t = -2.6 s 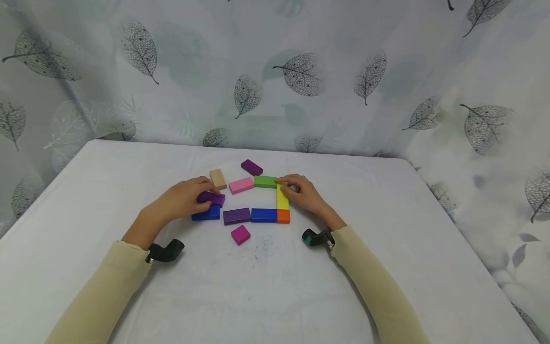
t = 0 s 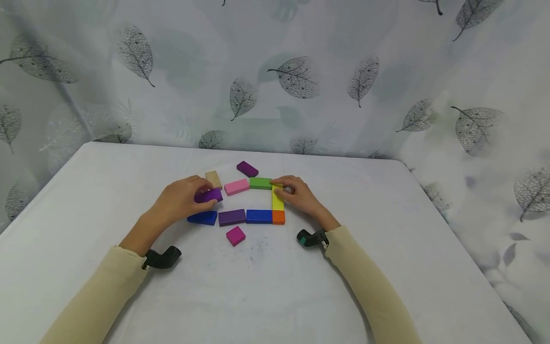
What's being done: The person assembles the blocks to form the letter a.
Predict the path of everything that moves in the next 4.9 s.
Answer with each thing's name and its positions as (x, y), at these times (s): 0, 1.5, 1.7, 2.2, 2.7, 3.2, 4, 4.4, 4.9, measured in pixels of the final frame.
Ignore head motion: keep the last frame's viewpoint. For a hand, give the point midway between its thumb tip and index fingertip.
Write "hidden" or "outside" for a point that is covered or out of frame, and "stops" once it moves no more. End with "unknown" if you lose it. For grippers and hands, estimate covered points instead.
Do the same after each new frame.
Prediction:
bright purple block: (209, 196) (210, 210) (208, 212) (206, 219) (207, 226) (206, 229) (203, 238) stops
left hand: (215, 197) (214, 211) (213, 213) (212, 221) (213, 226) (214, 229) (203, 238) stops

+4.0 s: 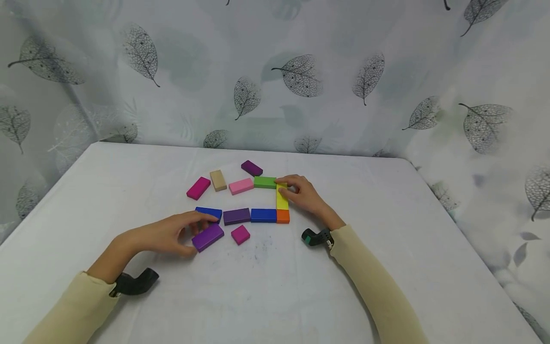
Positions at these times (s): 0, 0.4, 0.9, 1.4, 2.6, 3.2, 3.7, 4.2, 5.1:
left hand: (208, 237) (209, 239) (211, 238) (213, 237) (209, 221) (207, 216) (205, 215) (205, 212) (208, 211)

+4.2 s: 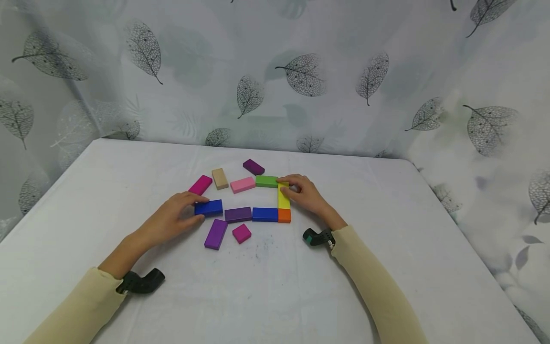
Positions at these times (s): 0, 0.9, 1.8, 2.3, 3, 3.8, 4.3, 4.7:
blue block: (209, 208) (213, 207) (220, 216) (223, 224) (226, 230) (227, 245) (229, 250) (232, 258)
left hand: (207, 210) (210, 210) (217, 219) (221, 227) (225, 232) (227, 247) (228, 252) (230, 258)

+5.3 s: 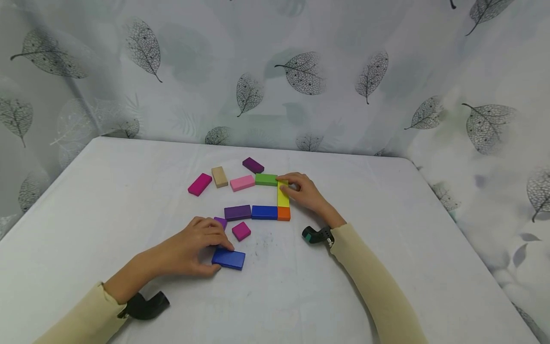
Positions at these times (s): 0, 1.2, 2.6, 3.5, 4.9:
left hand: (227, 260) (227, 260) (222, 237) (206, 204) (202, 189)

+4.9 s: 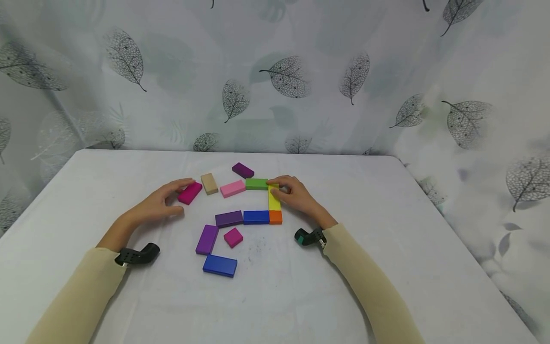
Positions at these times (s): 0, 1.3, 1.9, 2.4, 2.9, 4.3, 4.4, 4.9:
long magenta block: (190, 192) (191, 196) (192, 197) (191, 196) (193, 195) (224, 206) (226, 207) (235, 210)
left hand: (191, 196) (194, 198) (195, 198) (195, 196) (197, 196) (227, 208) (229, 209) (238, 214)

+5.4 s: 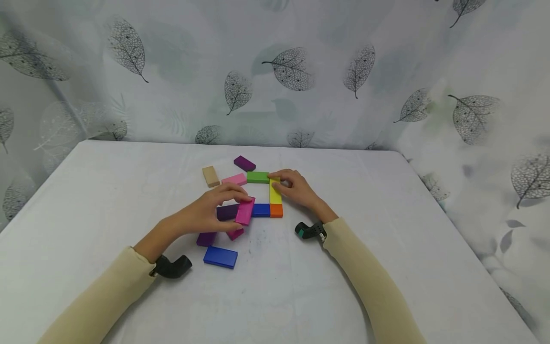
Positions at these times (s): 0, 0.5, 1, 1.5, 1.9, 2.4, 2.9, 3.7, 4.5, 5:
long magenta block: (245, 211) (251, 219) (260, 226) (272, 230) (275, 235) (273, 238) (273, 238) (277, 230) stops
left hand: (249, 214) (255, 223) (264, 230) (275, 232) (279, 237) (277, 242) (275, 241) (276, 236) stops

